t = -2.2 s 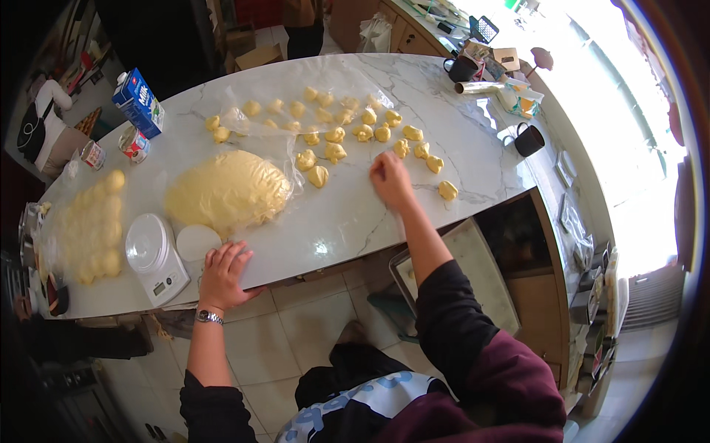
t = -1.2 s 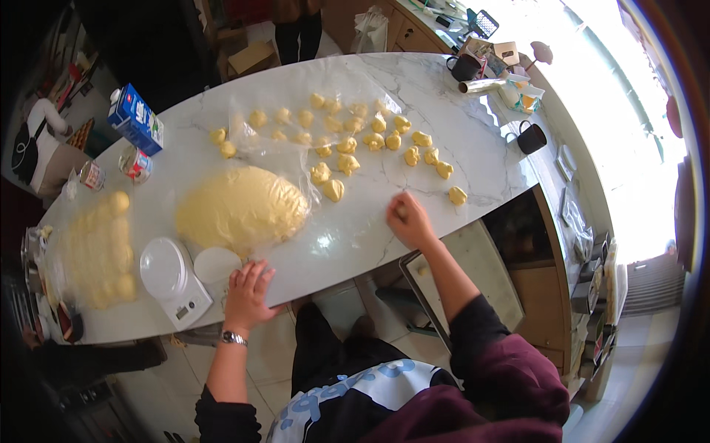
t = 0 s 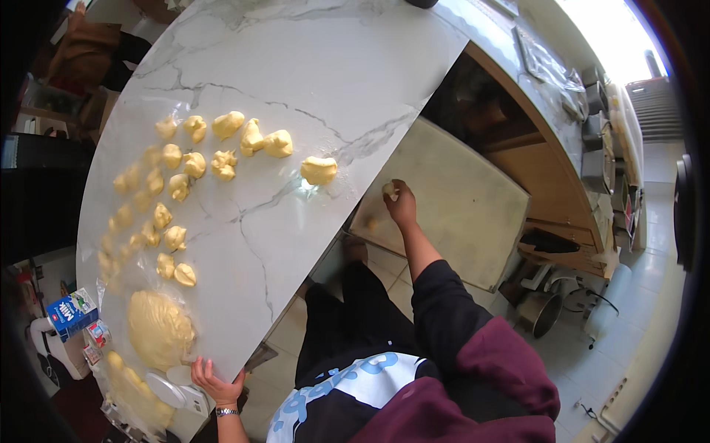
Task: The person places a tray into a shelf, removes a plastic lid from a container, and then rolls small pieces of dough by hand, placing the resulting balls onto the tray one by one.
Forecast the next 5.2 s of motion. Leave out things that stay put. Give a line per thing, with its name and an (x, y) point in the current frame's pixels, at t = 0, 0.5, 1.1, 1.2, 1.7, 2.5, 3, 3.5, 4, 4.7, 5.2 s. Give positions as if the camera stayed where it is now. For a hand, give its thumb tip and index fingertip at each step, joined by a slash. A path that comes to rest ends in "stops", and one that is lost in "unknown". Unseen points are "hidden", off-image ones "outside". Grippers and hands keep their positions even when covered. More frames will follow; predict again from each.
small yellow dough ball: (318, 171) (318, 171) (281, 236) (263, 226) (238, 217) (253, 220) (294, 231) (296, 195) (269, 184) (320, 210) (292, 213)
left hand: (237, 369)/(208, 361) (237, 363)/(207, 356) (243, 357)/(213, 351) (243, 356)/(213, 351) (247, 352)/(217, 345) (232, 372)/(210, 359) outside outside (263, 359)/(262, 342) (255, 349)/(262, 340) (255, 347)/(264, 338)
right hand: (386, 194)/(392, 179) (397, 191)/(397, 189) (286, 226)/(274, 216) (259, 220)/(252, 209) (247, 215)/(247, 213) (256, 215)/(251, 212) (269, 223)/(263, 209) (276, 195)/(272, 189) (270, 189)/(262, 182) (319, 221)/(305, 175) (282, 257)/(265, 201)

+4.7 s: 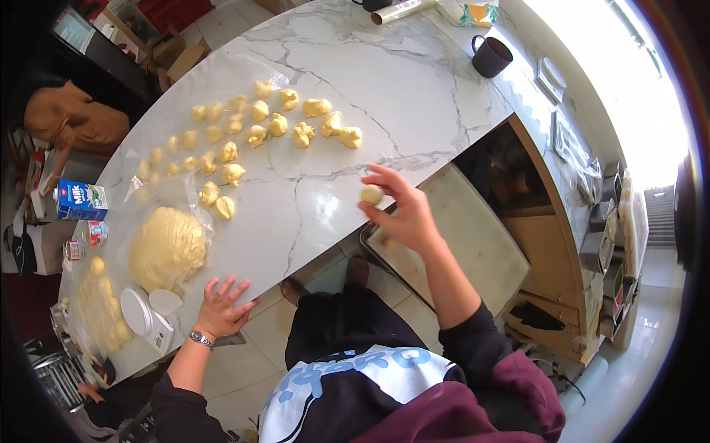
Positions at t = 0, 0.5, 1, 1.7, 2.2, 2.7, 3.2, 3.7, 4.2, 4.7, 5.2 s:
small yellow dough ball: (411, 219) (411, 219) (411, 219) (411, 219) (411, 219) (411, 219) (412, 219) (427, 198) (297, 226) (331, 206) (307, 171)
small yellow dough ball: (371, 195) (339, 194) (314, 193) (306, 175) (325, 263) (431, 204) stops
left hand: (245, 310)/(256, 302) (245, 307)/(259, 302) (253, 300)/(263, 296) (256, 299)/(268, 294) (244, 306)/(256, 300) (232, 315)/(242, 311) (233, 315)/(243, 311) (240, 314)/(250, 309) (255, 304)/(259, 299) (260, 302)/(265, 296) (258, 300)/(267, 296)
right hand: (363, 207)/(368, 166) (320, 224)/(327, 175) (322, 193)/(318, 187) (314, 180)/(311, 173) (333, 270)/(324, 241) (424, 210)/(433, 200) (407, 225)/(415, 213) (415, 211)/(425, 198) (308, 221)/(304, 211) (329, 206)/(328, 201) (314, 179)/(313, 173)

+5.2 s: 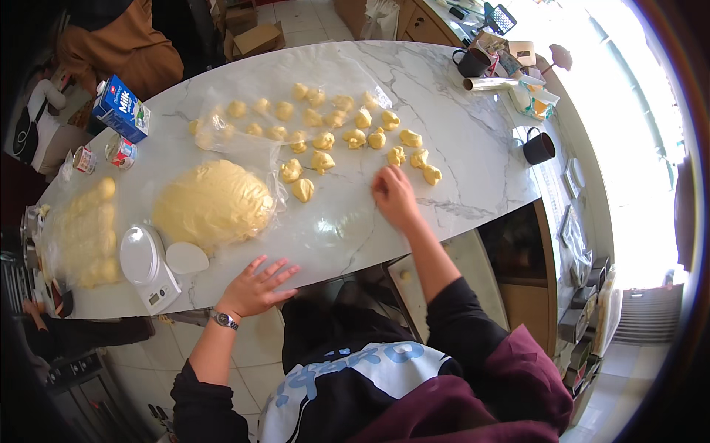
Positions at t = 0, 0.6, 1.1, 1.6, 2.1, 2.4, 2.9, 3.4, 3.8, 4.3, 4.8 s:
small yellow dough ball: (384, 187) (393, 281) (425, 260) stops
small yellow dough ball: (404, 275) (404, 275) (404, 275) (403, 274) (381, 186) (386, 209) (366, 192) (373, 272) (400, 279) (405, 272) (405, 272)
small yellow dough ball: (432, 175) (432, 175) (432, 175) (432, 175) (432, 175) (432, 175) (432, 175) (432, 175) (432, 175) (432, 175) (371, 242)
left hand: (280, 292)/(294, 290) (262, 295)/(276, 293) (249, 297)/(264, 294) (253, 298)/(268, 295) (272, 293)/(285, 289) (279, 295)/(292, 291) (282, 292)/(293, 290) (271, 295)/(282, 292) (254, 297)/(269, 293) (256, 299)/(271, 295) (272, 294)/(286, 288)
right hand: (378, 196)/(380, 191) (384, 288)/(386, 265) (414, 263)/(424, 257) (393, 278)/(399, 269) (370, 193)/(376, 186) (376, 213)/(378, 208) (361, 199)/(361, 195) (375, 277)/(376, 250) (397, 281)/(402, 272) (451, 240)/(454, 235) (366, 237)/(368, 224)

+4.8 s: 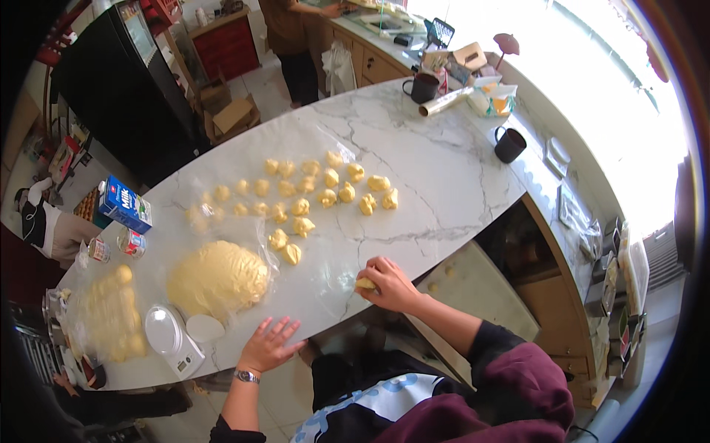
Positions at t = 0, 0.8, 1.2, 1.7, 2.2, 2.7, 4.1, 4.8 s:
small yellow dough ball: (365, 285) (368, 253) (366, 246) (340, 254) (358, 284) (371, 256) (349, 252) (446, 301)
left hand: (290, 347)/(300, 341) (296, 345)/(304, 338) (293, 345)/(302, 338) (296, 343)/(304, 336) (293, 346)/(300, 339) (293, 343)/(302, 337) (296, 343)/(304, 338) (269, 355)/(281, 350)
right hand: (361, 281)/(360, 269) (358, 259)/(359, 254) (356, 250)/(361, 247) (341, 258)/(345, 254) (351, 283)/(355, 278) (361, 263)/(366, 258) (347, 259)/(342, 248) (447, 298)/(440, 292)

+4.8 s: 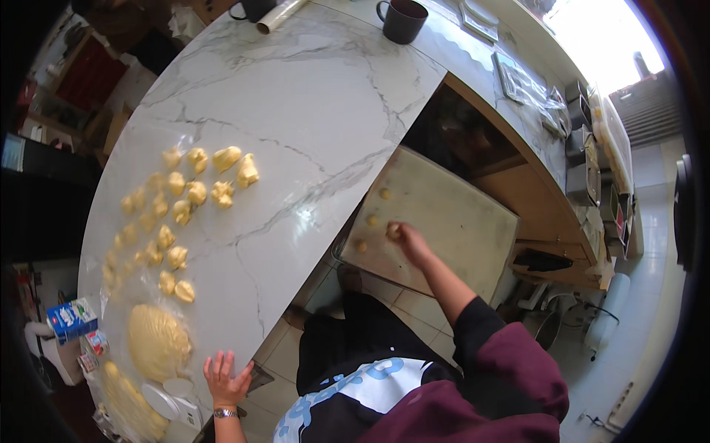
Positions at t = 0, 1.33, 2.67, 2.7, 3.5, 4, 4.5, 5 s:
small yellow dough ball: (394, 231) hidden hidden hidden (395, 164) stops
small yellow dough ball: (247, 171) (271, 292) (229, 251) (228, 260) (240, 274) (250, 273) (264, 277) (253, 270)
left hand: (243, 372)/(247, 364) (256, 359)/(255, 351) (255, 353)/(258, 344) (255, 354)/(258, 345) (250, 356)/(255, 350) stops
right hand: (394, 228)/(385, 222) (271, 293)/(263, 282) (237, 251)/(232, 244) (237, 263)/(232, 257) (243, 269)/(238, 261) (264, 270)/(241, 252) (265, 266)/(255, 263) (264, 269)/(247, 255)

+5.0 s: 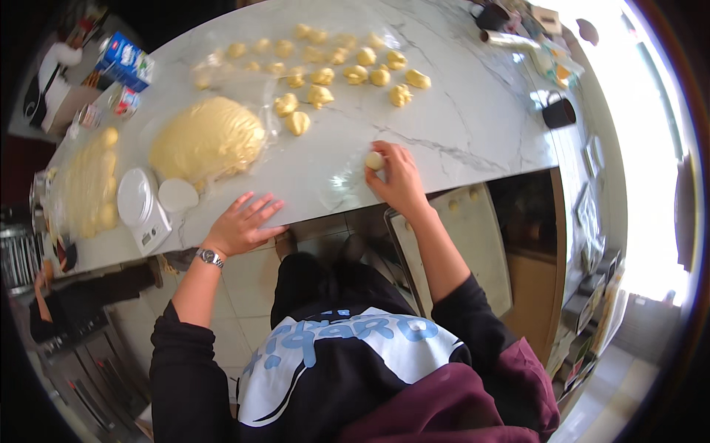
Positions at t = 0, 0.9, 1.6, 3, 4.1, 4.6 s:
small yellow dough ball: (374, 161) (420, 249) stops
small yellow dough ball: (401, 95) (401, 95) (367, 126) (401, 133) (377, 154) (395, 150)
left hand: (268, 231)/(282, 227) (247, 232)/(265, 229) (251, 233)/(266, 228) (265, 232)/(282, 228) (272, 230)/(283, 226) (275, 232)/(284, 228)
right hand: (375, 169)/(377, 148) (417, 254)/(427, 246) (356, 141)/(358, 133) (384, 137)/(388, 133) (376, 167)/(382, 138) (379, 148)/(382, 139)

